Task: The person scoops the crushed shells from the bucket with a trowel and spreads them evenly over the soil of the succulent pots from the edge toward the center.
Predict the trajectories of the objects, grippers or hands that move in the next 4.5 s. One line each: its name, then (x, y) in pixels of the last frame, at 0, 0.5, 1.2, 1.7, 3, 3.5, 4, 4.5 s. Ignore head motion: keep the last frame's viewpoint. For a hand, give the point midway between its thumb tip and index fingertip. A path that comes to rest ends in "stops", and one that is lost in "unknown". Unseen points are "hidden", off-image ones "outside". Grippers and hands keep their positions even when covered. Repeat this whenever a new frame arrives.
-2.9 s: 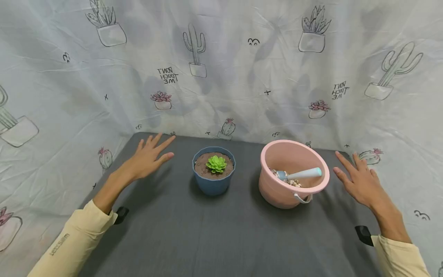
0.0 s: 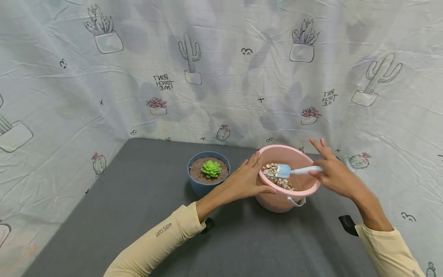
light blue trowel: (293, 172) (307, 165) (286, 157) (245, 157) (211, 162) (209, 160) (209, 158) (211, 157)
left hand: (268, 173) (266, 172) (236, 166) (190, 167) (193, 171) stops
right hand: (310, 174) (329, 169) (307, 161) (265, 159) (227, 158) (225, 156) (227, 154) (229, 153)

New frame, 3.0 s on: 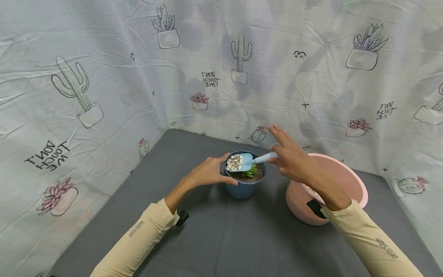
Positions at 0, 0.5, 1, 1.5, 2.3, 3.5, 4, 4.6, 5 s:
light blue trowel: (253, 161) (251, 159) (252, 157) (254, 156) (261, 154) (349, 167) (337, 174) (329, 179) (326, 180)
left hand: (232, 167) (232, 167) (231, 167) (231, 167) (232, 168) (313, 166) (312, 169) stops
right hand: (270, 158) (268, 157) (271, 154) (274, 154) (281, 151) (377, 166) (355, 173) (345, 179) (341, 180)

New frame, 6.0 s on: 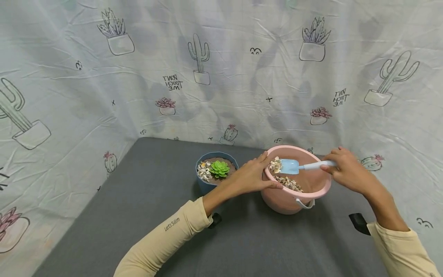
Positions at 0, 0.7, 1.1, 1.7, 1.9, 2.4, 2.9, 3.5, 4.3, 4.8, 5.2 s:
light blue trowel: (302, 167) (289, 153) (255, 149) (231, 154) (231, 153) (230, 151) (230, 151) (245, 145) (314, 163) (300, 178) (296, 180)
left hand: (277, 170) (231, 157) (203, 164) (204, 169) (204, 170) (204, 170) (204, 170) (205, 168) (268, 169) (273, 174) (274, 174)
right hand: (321, 167) (309, 153) (272, 147) (244, 150) (244, 150) (243, 149) (246, 148) (264, 141) (336, 161) (315, 172) (310, 179)

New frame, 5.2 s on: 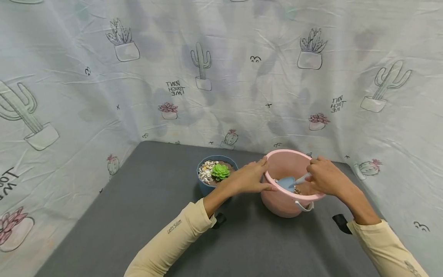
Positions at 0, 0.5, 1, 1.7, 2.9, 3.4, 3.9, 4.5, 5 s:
light blue trowel: (295, 182) (294, 182) (291, 183) (306, 168) (246, 157) (240, 159) stops
left hand: (273, 176) (273, 176) (273, 177) (271, 176) (205, 162) (208, 169) stops
right hand: (308, 181) (307, 182) (304, 182) (326, 169) (261, 154) (253, 157) stops

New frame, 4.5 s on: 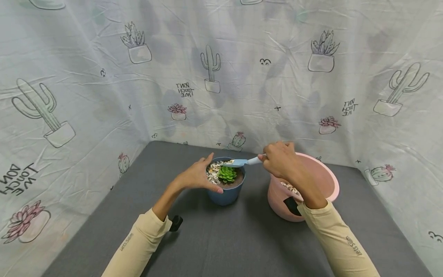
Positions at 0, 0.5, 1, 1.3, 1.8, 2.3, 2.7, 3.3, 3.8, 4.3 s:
light blue trowel: (246, 162) (247, 163) (245, 163) (245, 162) (242, 160) (243, 158) (277, 153) (317, 174) (306, 183) (303, 185)
left hand: (217, 170) (218, 170) (218, 173) (216, 174) (215, 176) (215, 176) (215, 177) (229, 169) (281, 178) (280, 177)
right hand: (260, 160) (260, 159) (256, 158) (257, 158) (253, 156) (256, 154) (297, 151) (332, 170) (317, 179) (311, 183)

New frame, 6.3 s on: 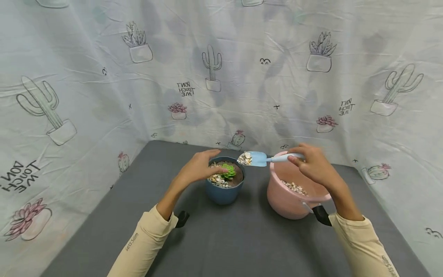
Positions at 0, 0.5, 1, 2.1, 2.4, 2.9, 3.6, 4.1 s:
light blue trowel: (269, 159) (248, 158) (240, 158) (250, 154) (265, 154) (322, 164) (299, 183) (295, 184)
left hand: (222, 162) (217, 171) (217, 173) (217, 174) (219, 179) (254, 165) (279, 175) (280, 176)
right hand: (286, 158) (261, 154) (250, 152) (263, 151) (282, 151) (340, 160) (310, 180) (308, 182)

